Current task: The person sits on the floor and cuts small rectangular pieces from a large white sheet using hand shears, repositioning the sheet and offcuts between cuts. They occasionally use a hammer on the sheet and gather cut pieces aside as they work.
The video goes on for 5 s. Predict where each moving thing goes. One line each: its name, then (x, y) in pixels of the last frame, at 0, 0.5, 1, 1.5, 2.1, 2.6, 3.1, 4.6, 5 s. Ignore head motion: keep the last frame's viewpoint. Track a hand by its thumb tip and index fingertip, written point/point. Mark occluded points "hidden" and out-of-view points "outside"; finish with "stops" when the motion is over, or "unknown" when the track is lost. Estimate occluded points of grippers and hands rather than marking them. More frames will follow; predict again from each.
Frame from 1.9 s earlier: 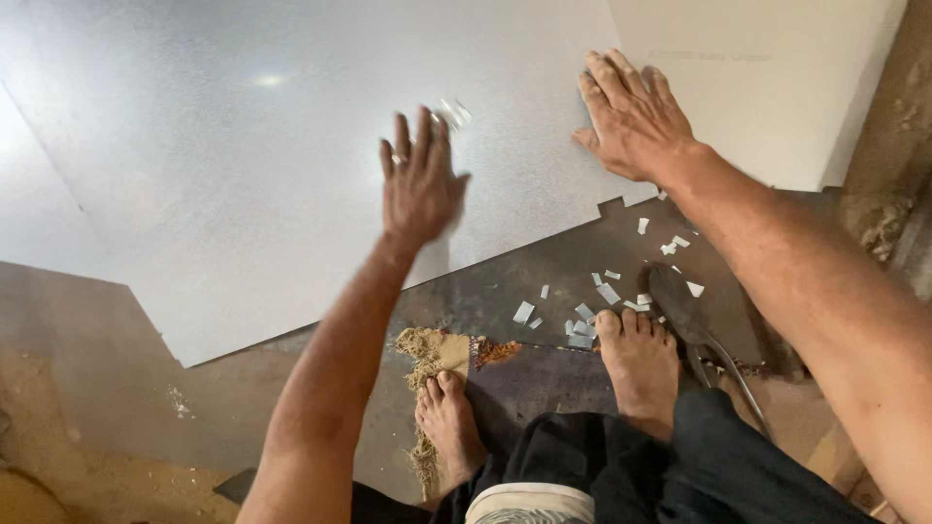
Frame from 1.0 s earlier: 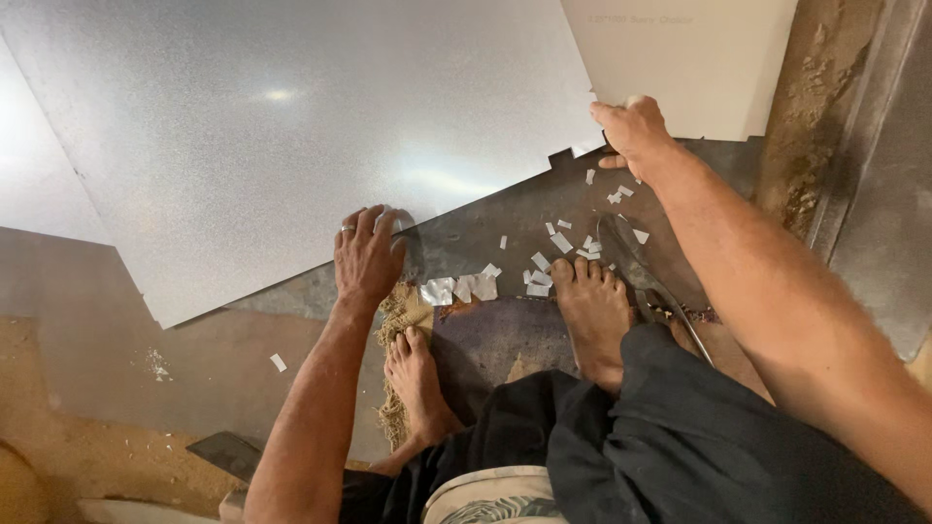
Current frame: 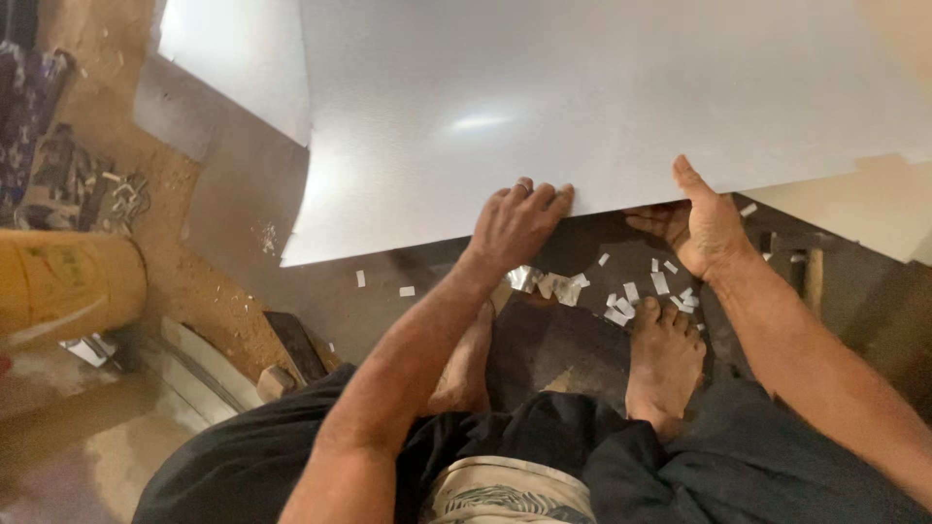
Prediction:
large notched metal sheet: (582, 102) (509, 35) outside (612, 82) (498, 165) (524, 151) (502, 146) stops
small notched metal template: (548, 284) (548, 284) (548, 284) (548, 284) (548, 284) (548, 284) (562, 292) (713, 252) (721, 250)
left hand: (535, 214)/(560, 188) (446, 239)/(435, 218) (590, 135)/(571, 102) (631, 189)/(623, 162) (638, 194)/(640, 180) (588, 230)/(599, 239) (539, 307)/(545, 272) (667, 263)/(679, 245) (662, 252)/(675, 244)
right hand: (678, 170)/(656, 171) outside (592, 7)/outside (454, 94)/(471, 77) (681, 115)/(690, 119) (780, 268)/(781, 268) (739, 277)/(745, 270) (738, 277)/(744, 273) (762, 280)/(765, 277)

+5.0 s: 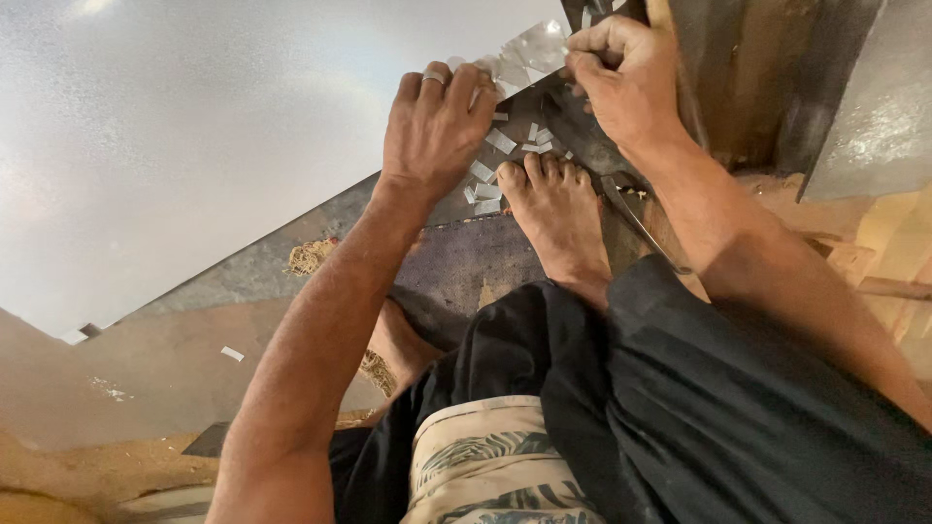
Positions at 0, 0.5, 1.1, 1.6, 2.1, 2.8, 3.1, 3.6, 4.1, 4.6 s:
small notched metal template: (521, 58) outside outside outside outside (497, 9) (493, 10) (494, 6) (482, 20) (486, 22)
long metal hand shears: (612, 186) (612, 186) (602, 157) (575, 84) (574, 87) (582, 97) (579, 91) (581, 101) (550, 109) (550, 103)
left hand: (470, 96)/(476, 77) (472, 49)/(472, 36) (476, 45)/(473, 29) (476, 42)/(474, 26) (474, 44)/(473, 27) (477, 60)/(467, 21) (480, 57)/(466, 17) (463, 46)/(458, 37) stops
right hand: (583, 57)/(584, 52) (562, 125)/(568, 96) (523, 193)/(524, 177) (609, 207)/(586, 178) (592, 189)/(586, 194) (616, 203)/(600, 165) (614, 204)/(598, 163) (627, 238)/(607, 197) (588, 228)/(576, 165) (584, 223)/(571, 170)

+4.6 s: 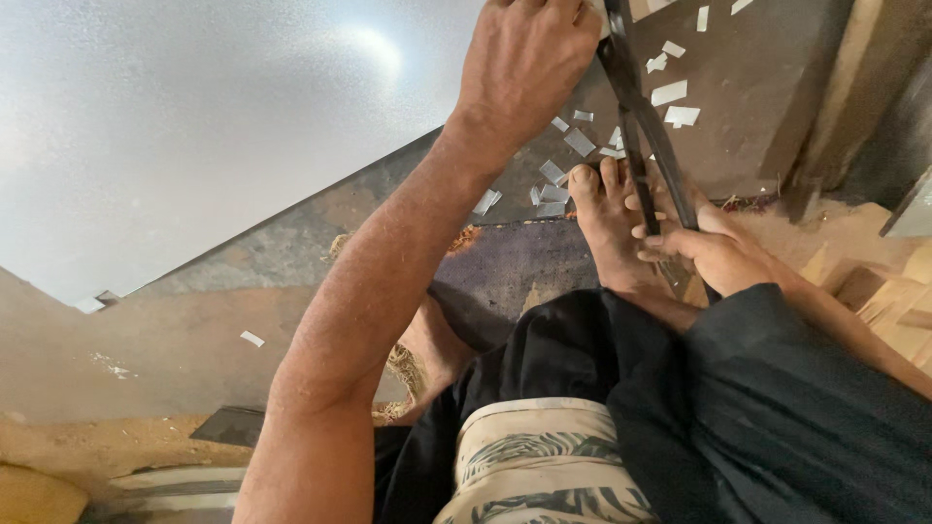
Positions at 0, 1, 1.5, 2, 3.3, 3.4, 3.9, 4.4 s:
large notched metal sheet: (226, 109) (226, 109) (244, 94) (257, 89) (305, 115) (301, 129) (264, 138) (229, 271)
small notched metal template: (600, 17) outside stops
long metal hand shears: (635, 109) (632, 98) (631, 92) (635, 97) (663, 138) (687, 116) (725, 75) (706, 105)
left hand: (568, 35)/(569, 25) (531, 39)/(508, 52) (554, 48)/(581, 58) (559, 31)/(581, 40) (532, 130)/(558, 152) (539, 131)/(569, 147) (589, 128)/(612, 129) (578, 131)/(594, 143)
right hand: (658, 239)/(646, 181) (662, 242)/(646, 175) (654, 224)/(643, 156) (662, 228)/(645, 171) (737, 200)/(735, 215) (787, 157)/(821, 164) (851, 70)/(846, 47) (854, 110)/(829, 92)

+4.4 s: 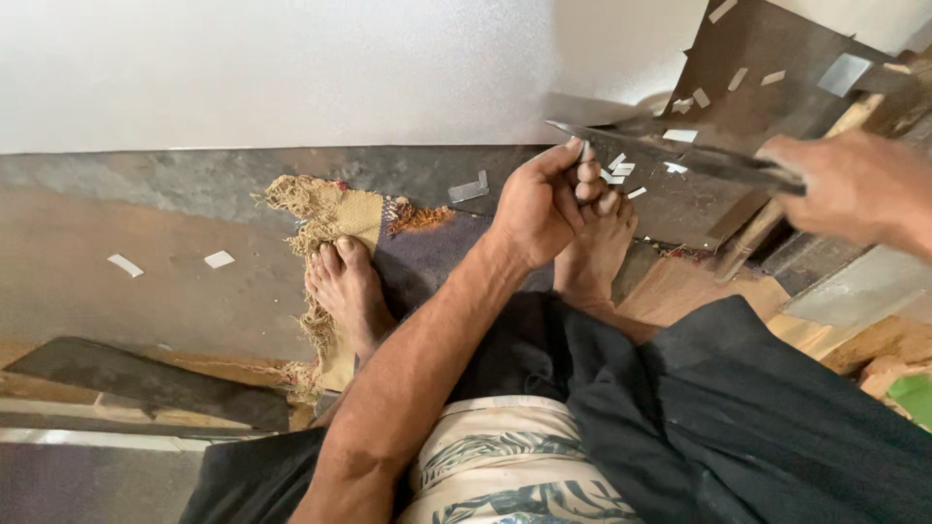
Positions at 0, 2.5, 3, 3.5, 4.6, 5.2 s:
large notched metal sheet: (335, 73) (335, 73) (335, 73) (335, 73) (335, 73) outside
small notched metal template: outside outside outside outside outside (283, 340)
long metal hand shears: (677, 151) (708, 277) stops
wooden-handled metal hammer: (815, 167) (664, 177) (811, 72) (783, 132) (829, 213) (866, 240)
right hand: (781, 199)/(768, 176) (641, 185)/(664, 144) (741, 87)/(776, 45) (722, 129)/(760, 91) (769, 184)/(807, 159) outside

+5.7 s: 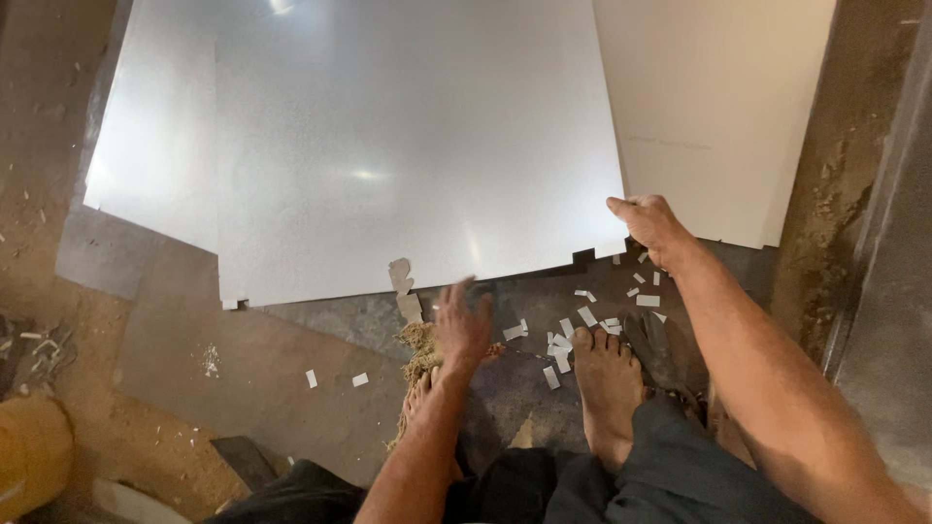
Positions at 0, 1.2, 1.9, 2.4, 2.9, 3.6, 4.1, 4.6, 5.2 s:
large notched metal sheet: (408, 138) (395, 196) (637, 97) (603, 80) (570, 134) (576, 139) (579, 151) (512, 80) (512, 80)
large plain metal sheet: (160, 131) (160, 131) (160, 131) (160, 131) (160, 131) (160, 131) (160, 131) (160, 131) (178, 195)
wooden-handled metal hammer: (719, 306) (719, 306) (719, 306) (719, 306) (719, 306) (744, 309) (746, 273) (721, 308) (725, 338)
left hand: (484, 298)/(468, 281) (410, 395)/(424, 391) (406, 286)/(416, 303) (323, 218)/(375, 221) (528, 199)/(533, 202) (533, 205)/(536, 210) (534, 207)/(536, 214) (409, 289)/(397, 281) (222, 283)/(242, 286)
right hand: (608, 199)/(613, 208) (523, 149)/(546, 174) (682, 196)/(688, 237) (613, 221)/(603, 223) (646, 285)/(666, 278) (728, 349)/(757, 340) (745, 317)/(763, 293) (648, 333)/(660, 316) (599, 350)/(607, 364)

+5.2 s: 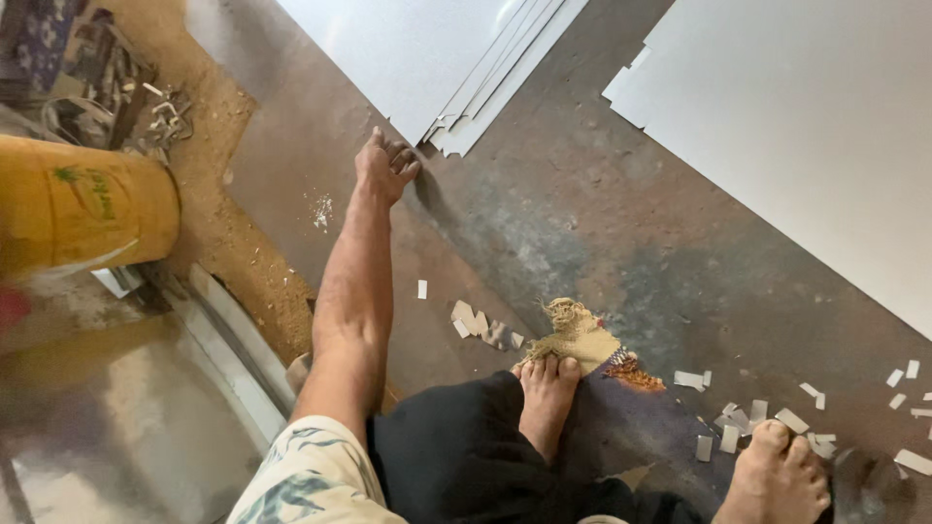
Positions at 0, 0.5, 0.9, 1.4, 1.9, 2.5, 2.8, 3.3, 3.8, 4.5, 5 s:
large plain metal sheet: (400, 51) (431, 55) (466, 59) (531, 68) (609, 232) (667, 286) (667, 286) (667, 286) (711, 264) (627, 265) (629, 258)
small notched metal template: (484, 326) (484, 326) (484, 326) (484, 326) (484, 326) (491, 339) (482, 346) (659, 294) (844, 431) (892, 431) (910, 459)
right hand: (765, 431)/(765, 450) outside outside (705, 246)/(706, 266) (833, 356)/(817, 349) (842, 410)/(887, 385) (835, 398)/(866, 378) (840, 400)/(856, 379) (861, 411)/(848, 408) (916, 451)/(903, 434) unknown

